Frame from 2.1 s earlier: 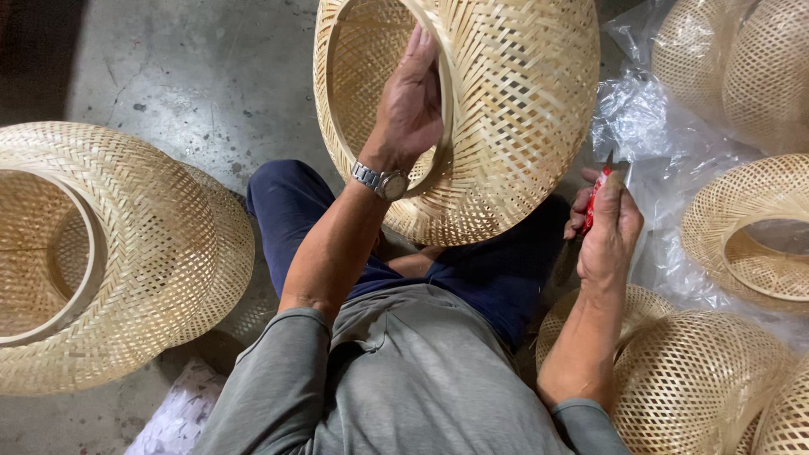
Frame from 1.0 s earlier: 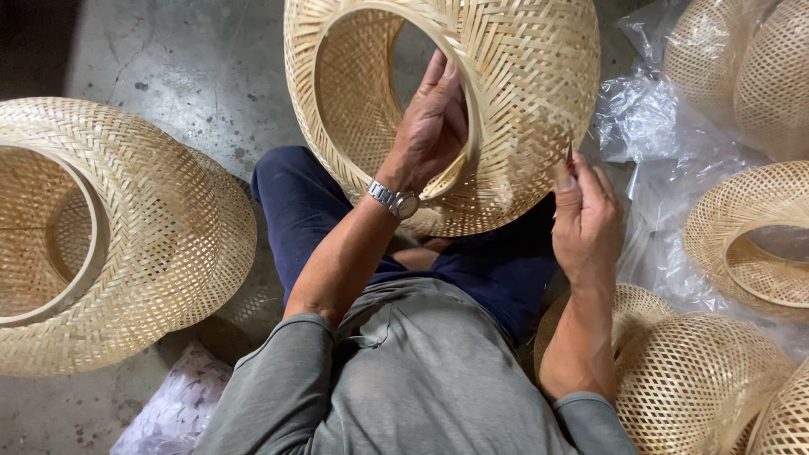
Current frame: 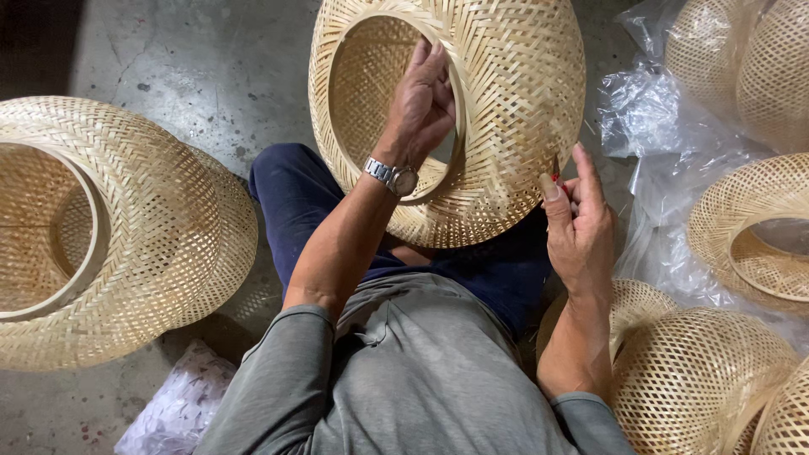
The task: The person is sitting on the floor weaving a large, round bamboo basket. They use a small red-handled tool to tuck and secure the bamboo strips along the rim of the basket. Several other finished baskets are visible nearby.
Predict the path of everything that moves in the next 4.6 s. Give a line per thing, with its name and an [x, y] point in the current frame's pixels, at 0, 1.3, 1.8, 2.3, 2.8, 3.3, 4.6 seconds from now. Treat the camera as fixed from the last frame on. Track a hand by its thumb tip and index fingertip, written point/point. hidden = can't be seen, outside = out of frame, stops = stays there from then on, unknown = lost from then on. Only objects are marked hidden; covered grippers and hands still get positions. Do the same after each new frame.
small red-handled tool: [560, 192] [603, 179] [572, 169] [557, 149] [555, 146] [561, 163] [544, 141]
left hand: [438, 47]/[440, 21] [451, 101]/[461, 85] [478, 120]/[478, 97] [487, 130]/[485, 103] [483, 131]/[481, 102] [476, 127]/[469, 95] [487, 135]/[479, 101]
right hand: [547, 184]/[576, 148] [582, 161]/[584, 149] [541, 142]/[549, 132] [515, 128]/[538, 133] [521, 125]/[538, 140] [529, 138]/[534, 123] [505, 121]/[529, 129]

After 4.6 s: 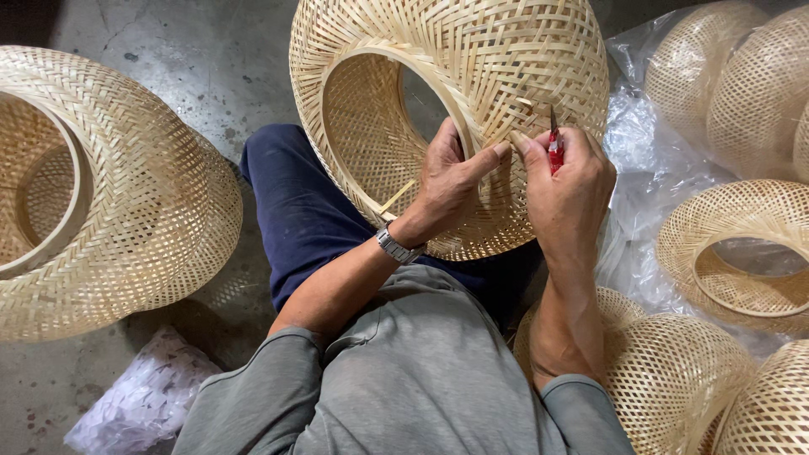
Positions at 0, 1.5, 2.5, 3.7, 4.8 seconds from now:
small red-handled tool: [556, 159] [547, 172] [563, 198] [554, 198] [531, 219]
left hand: [498, 147]/[492, 112] [463, 111]/[468, 90] [464, 92]/[472, 76] [480, 121]/[470, 73] [485, 103]/[485, 77]
right hand: [520, 136]/[542, 146] [515, 150]/[527, 112] [532, 170]/[540, 154] [519, 173]/[536, 141] [532, 184]/[557, 128]

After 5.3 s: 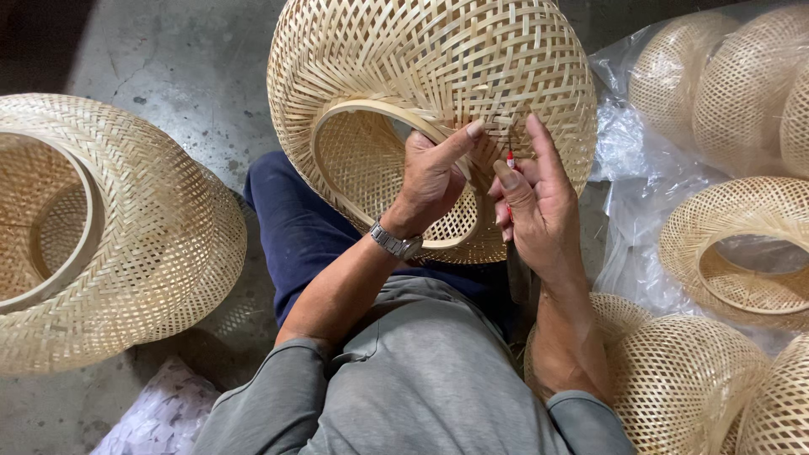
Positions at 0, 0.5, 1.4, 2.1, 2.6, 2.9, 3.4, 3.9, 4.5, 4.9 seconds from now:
round woven bamboo basket: [431, 116] [435, 115] [434, 117] [432, 127] [424, 133] [428, 137] [422, 117] [445, 106] [450, 104] [416, 77]
small red-handled tool: [512, 210] [504, 210] [506, 208] [509, 178] outside [675, 216] [599, 157] [592, 127] [586, 102] [540, 192]
left hand: [469, 128]/[475, 107] [476, 135]/[484, 118] [479, 132]/[490, 126] [483, 148]/[489, 141] [477, 148]/[481, 129] [469, 152]/[475, 131] [456, 126]/[471, 119] [463, 95]/[476, 73] [485, 104]/[485, 65] [477, 96]/[483, 81]
right hand: [505, 170]/[533, 116] [497, 170]/[530, 113] [503, 169]/[514, 122] [494, 173]/[514, 141] [806, 199]/outside [657, 192]/[660, 208] [540, 154]/[553, 115] [531, 154]/[542, 94] [574, 105]/[590, 50] [541, 161]/[549, 108]

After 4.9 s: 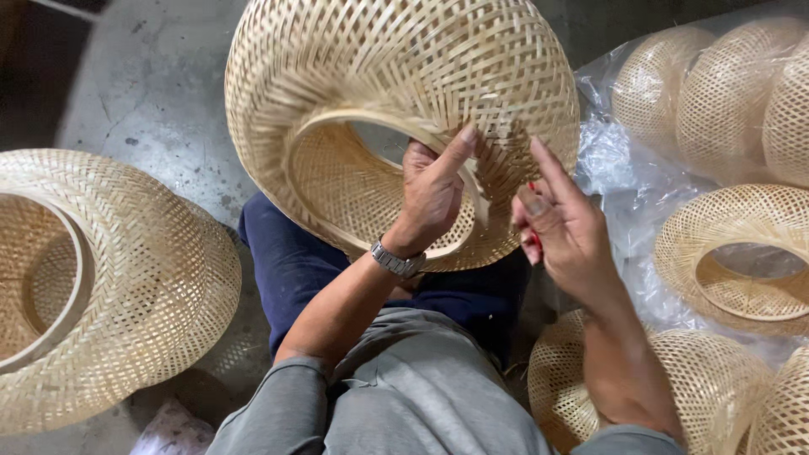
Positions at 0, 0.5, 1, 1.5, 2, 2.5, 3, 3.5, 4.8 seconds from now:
round woven bamboo basket: [403, 120] [412, 124] [414, 123] [411, 120] [412, 121] [413, 132] [410, 134] [401, 135] [419, 134]
small red-handled tool: [533, 227] [522, 206] [500, 196] [493, 204] [493, 203] [498, 172] [500, 170] [613, 220] [535, 207]
left hand: [464, 135]/[470, 121] [446, 148]/[457, 138] [453, 149]/[465, 138] [460, 138]/[476, 139] [465, 141]/[478, 139] [475, 150]/[491, 141] [478, 157]/[492, 140] [468, 145]/[478, 120] [479, 163]/[480, 142]
right hand: [531, 199]/[536, 144] [515, 175]/[540, 110] [488, 171]/[523, 100] [474, 178]/[508, 107] [477, 170]/[490, 130] [484, 165]/[500, 130] [490, 172]/[503, 134] [641, 150]/[621, 150] [527, 203]/[563, 142]

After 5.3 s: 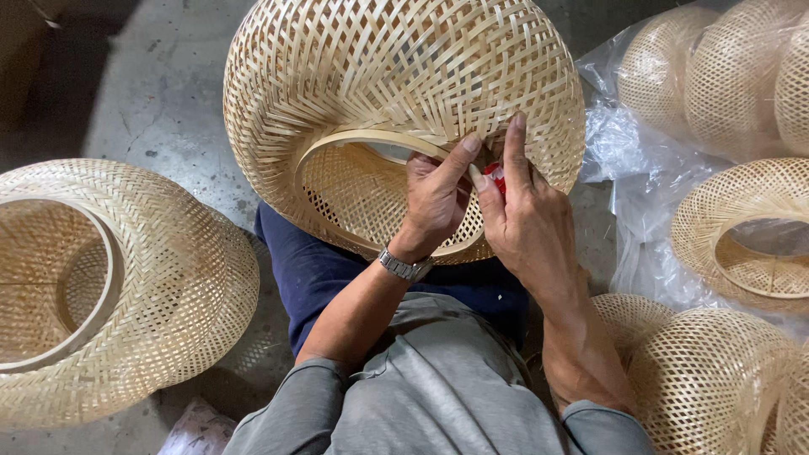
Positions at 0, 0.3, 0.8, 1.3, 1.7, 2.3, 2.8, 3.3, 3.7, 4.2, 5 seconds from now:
round woven bamboo basket: [403, 116] [402, 118] [403, 117] [405, 116] [402, 117] [400, 118] [402, 118] [399, 118] [394, 124] [398, 127] [412, 98]
small red-handled tool: [498, 181] [506, 188] [539, 222] [496, 206] [489, 204] [486, 202] [494, 167] [583, 157] [640, 150] [594, 147] [590, 171]
left hand: [467, 146]/[471, 129] [465, 144]/[470, 127] [461, 146]/[464, 132] [469, 137]/[477, 127] [469, 139]/[472, 123] [469, 133]/[473, 133] [468, 138]/[475, 121] [471, 133]/[478, 128] [435, 127]/[445, 118] [299, 99]/[336, 91] [387, 39]/[406, 77]
right hand: [479, 178]/[522, 117] [482, 176]/[513, 118] [559, 178]/[548, 122] [487, 173]/[522, 112] [478, 166]/[517, 110] [478, 169]/[498, 122] [476, 166]/[487, 124] [540, 155]/[560, 115] [617, 114]/[622, 131] [572, 87]/[565, 124] [563, 141]/[564, 131]

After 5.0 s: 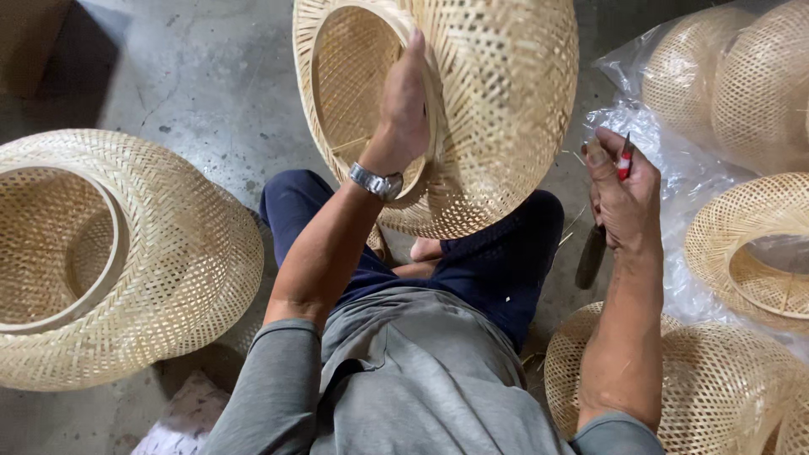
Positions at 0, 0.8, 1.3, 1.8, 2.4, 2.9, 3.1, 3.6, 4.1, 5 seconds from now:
round woven bamboo basket: [436, 91] [441, 122] [444, 127] [443, 127] [443, 125] [438, 131] [450, 128] [441, 131] [446, 138] [457, 143]
small red-handled tool: [618, 179] [592, 143] [595, 142] [602, 138] [589, 128] [583, 183] [587, 207] [576, 216] [523, 192] [575, 205]
left hand: [414, 28]/[431, 69] [435, 128]/[450, 140] [464, 145]/[469, 135] [460, 155]/[466, 137] [416, 131]/[423, 110] [382, 72]/[418, 71] [435, 68]/[442, 103] [466, 133]/[474, 125] [469, 149]/[479, 141] [464, 136]/[468, 137]
right hand: [593, 146]/[593, 135] [556, 120]/[578, 93] [560, 115]/[577, 101] [575, 114]/[579, 101] [542, 131]/[576, 76] [546, 171]/[575, 133] [582, 175]/[570, 173] [545, 198]/[554, 178] [492, 182]/[499, 158] [539, 186]/[548, 166]

